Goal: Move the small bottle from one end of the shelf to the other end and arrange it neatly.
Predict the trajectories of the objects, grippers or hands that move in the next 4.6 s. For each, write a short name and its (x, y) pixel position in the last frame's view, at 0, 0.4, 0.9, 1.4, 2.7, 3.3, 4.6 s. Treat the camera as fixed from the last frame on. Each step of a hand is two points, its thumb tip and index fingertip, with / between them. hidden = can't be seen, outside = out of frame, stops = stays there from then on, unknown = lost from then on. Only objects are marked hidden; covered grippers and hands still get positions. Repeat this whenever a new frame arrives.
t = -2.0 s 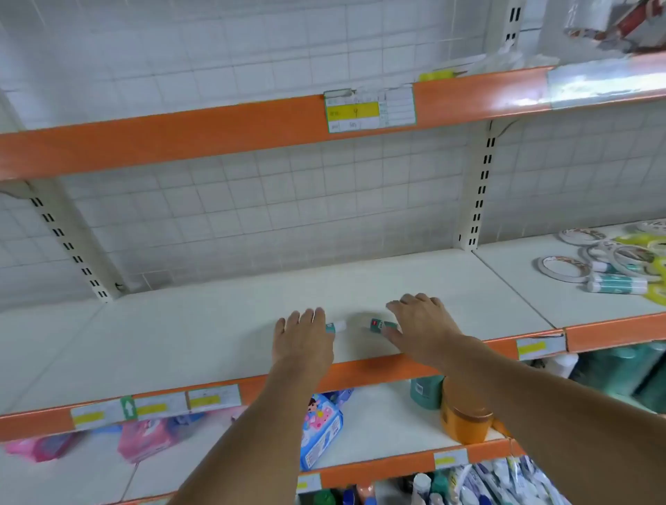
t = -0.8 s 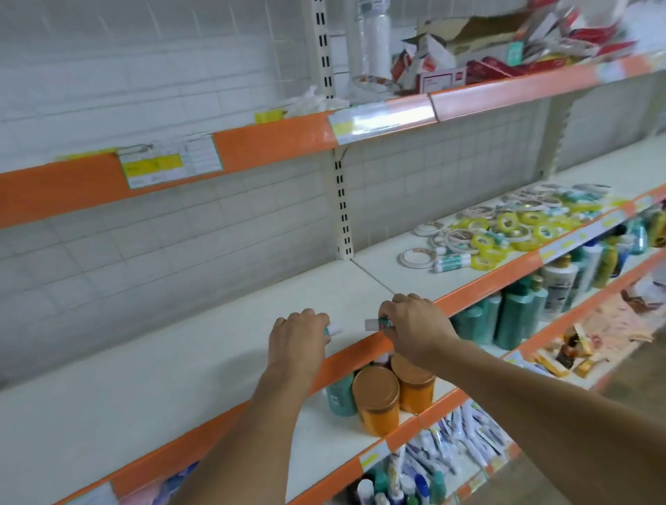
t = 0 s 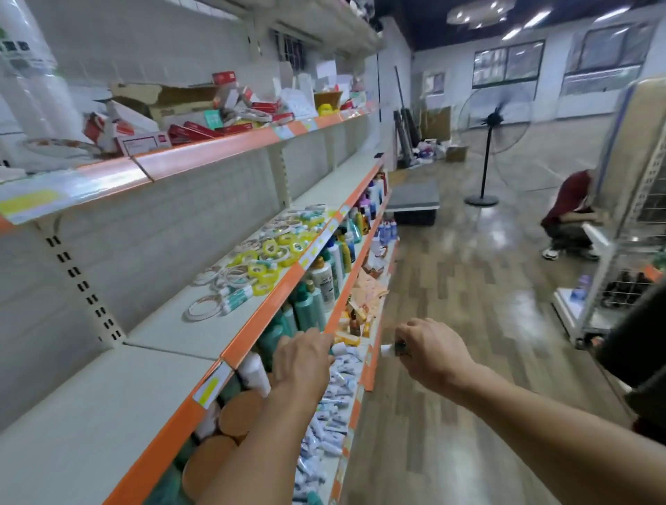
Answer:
green and white glue stick: (335, 349) (389, 323) (434, 256) (436, 220) (425, 165) (421, 154) (392, 143)
green and white glue stick: (393, 350) (442, 329) (470, 260) (466, 219) (440, 160) (434, 152) (398, 142)
left hand: (331, 344)/(330, 340) (386, 317)/(382, 317) (431, 251)/(427, 251) (434, 217)/(432, 217) (422, 163)/(421, 164) (418, 154)/(418, 154) (390, 143)/(389, 144)
right hand: (400, 342)/(399, 340) (448, 322)/(446, 323) (475, 255)/(474, 257) (469, 215)/(469, 218) (442, 159)/(441, 161) (435, 151)/(435, 151) (398, 143)/(397, 143)

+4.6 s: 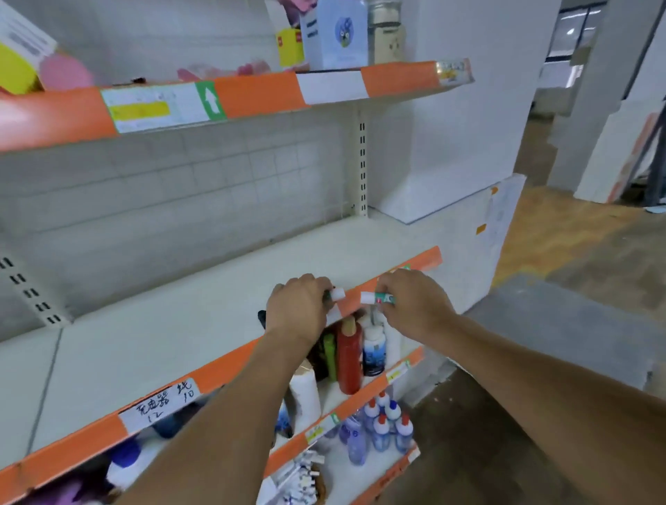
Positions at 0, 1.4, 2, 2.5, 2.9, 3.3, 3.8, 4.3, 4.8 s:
green and white glue stick: (333, 296) (242, 289) (250, 293) (256, 294) (256, 295) stops
green and white glue stick: (379, 298) (268, 286) (266, 288) (267, 291) stops
left hand: (326, 294)/(328, 290) (242, 291)/(244, 273) (247, 291)/(246, 274) (252, 296)/(252, 277) (252, 298)/(250, 286) (250, 297)/(249, 285) (255, 301)/(243, 281) (245, 317)/(220, 318) (191, 339)/(160, 349)
right hand: (383, 301)/(379, 295) (269, 284)/(261, 266) (266, 288)/(255, 270) (270, 292)/(259, 272) (269, 296)/(267, 283) (267, 295)/(266, 283) (269, 299)/(266, 278) (273, 302)/(283, 286) (207, 336)/(214, 311)

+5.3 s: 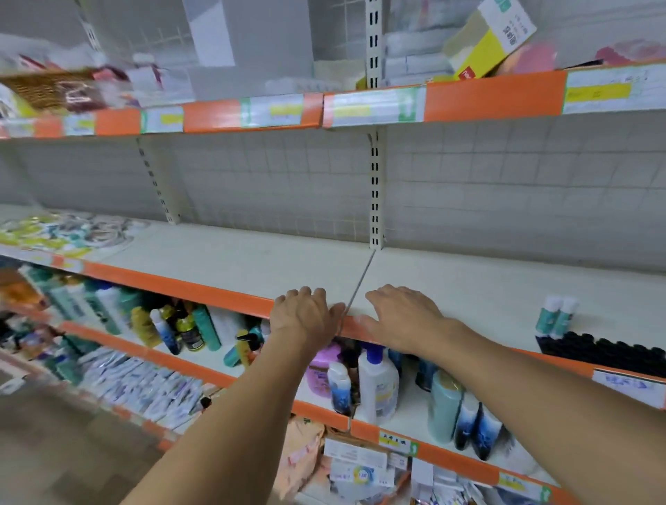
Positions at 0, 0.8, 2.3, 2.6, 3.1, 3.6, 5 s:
left hand: (340, 300)/(317, 299) (133, 329)/(118, 332) outside (12, 243)/(7, 238) (68, 223)/(68, 220) (75, 230)/(78, 226) (69, 231)/(79, 223)
right hand: (356, 314)/(370, 303) (156, 331)/(173, 317) outside/(0, 257) (30, 244)/(42, 236) (81, 225)/(93, 219) (78, 225)/(92, 218) (76, 232)/(78, 227)

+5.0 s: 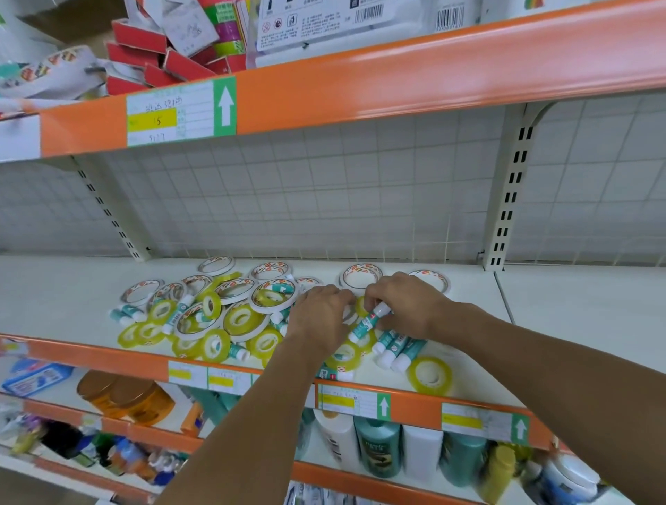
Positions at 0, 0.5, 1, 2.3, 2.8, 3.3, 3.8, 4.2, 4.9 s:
green and white glue stick: (367, 324) (373, 311) (349, 308) (374, 283) (394, 282) (414, 283) (428, 291) (448, 305) (627, 348)
green and white glue stick: hidden (388, 316) (383, 315) (413, 279) (441, 285) (464, 267) (475, 282) (499, 305) outside
left hand: (349, 320)/(353, 298) (375, 317)/(369, 308) (352, 318)/(342, 314) (387, 271)/(376, 278) (405, 271)/(396, 277) (423, 273)/(415, 273) (443, 284)/(430, 281) (465, 302)/(450, 292) (637, 367)/(636, 349)
right hand: (377, 322)/(369, 308) (389, 321)/(373, 303) (383, 314)/(370, 308) (401, 256)/(405, 264) (437, 252)/(439, 272) (462, 254)/(450, 271) (471, 273)/(462, 281) (483, 309)/(495, 302) outside

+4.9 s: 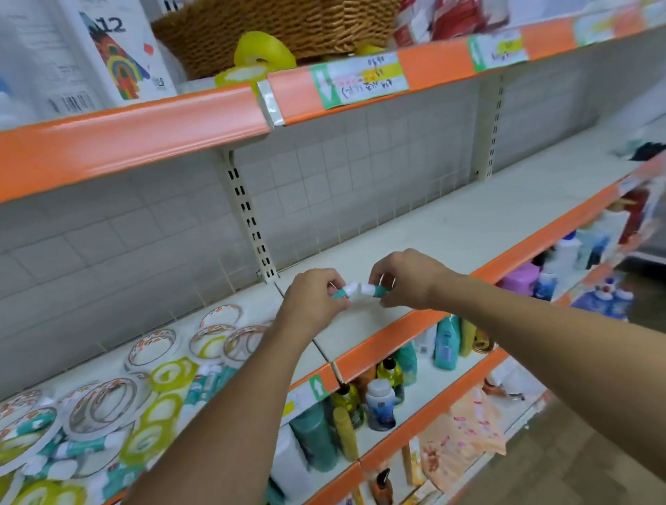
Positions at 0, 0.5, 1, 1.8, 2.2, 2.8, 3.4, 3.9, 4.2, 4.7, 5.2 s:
green and white glue stick: (344, 293) (471, 256) (565, 227) (650, 168) outside outside outside (662, 121) (661, 120) (661, 126) (659, 127)
green and white glue stick: (376, 291) (507, 255) (597, 232) outside outside outside (654, 123) (651, 125) (652, 126) stops
left hand: (350, 301)/(346, 290) (468, 262)/(466, 253) (557, 231)/(557, 230) (646, 173)/(646, 169) outside outside (651, 125)/(645, 117) (646, 131)/(635, 126) (648, 131)/(636, 128) (644, 137)/(635, 130) (638, 138)/(632, 131)
right hand: (381, 301)/(372, 287) (520, 258)/(501, 252) (616, 232)/(594, 227) outside outside outside (648, 131)/(642, 127) (644, 136)/(640, 126) (643, 137)/(638, 126) (646, 139)/(643, 134) (642, 142)/(654, 133)

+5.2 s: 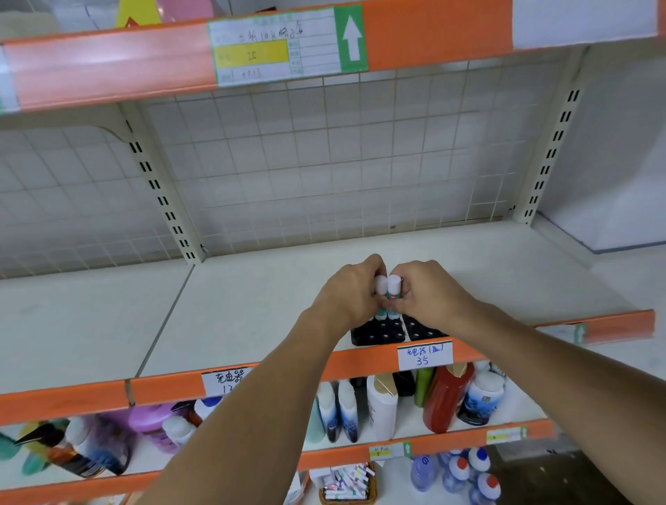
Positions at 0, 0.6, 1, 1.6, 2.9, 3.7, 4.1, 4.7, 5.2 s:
green and white glue stick: (381, 297) (381, 299) (377, 321) hidden hidden hidden hidden hidden hidden
green and white glue stick: (394, 296) (395, 297) (390, 319) hidden hidden hidden hidden hidden hidden
left hand: (381, 296)/(379, 277) (389, 310)/(367, 267) (292, 316)/(268, 286) outside outside outside outside outside outside
right hand: (390, 304)/(398, 301) (401, 310)/(391, 273) (289, 284)/(285, 262) (1, 464)/(39, 421) outside outside outside outside outside

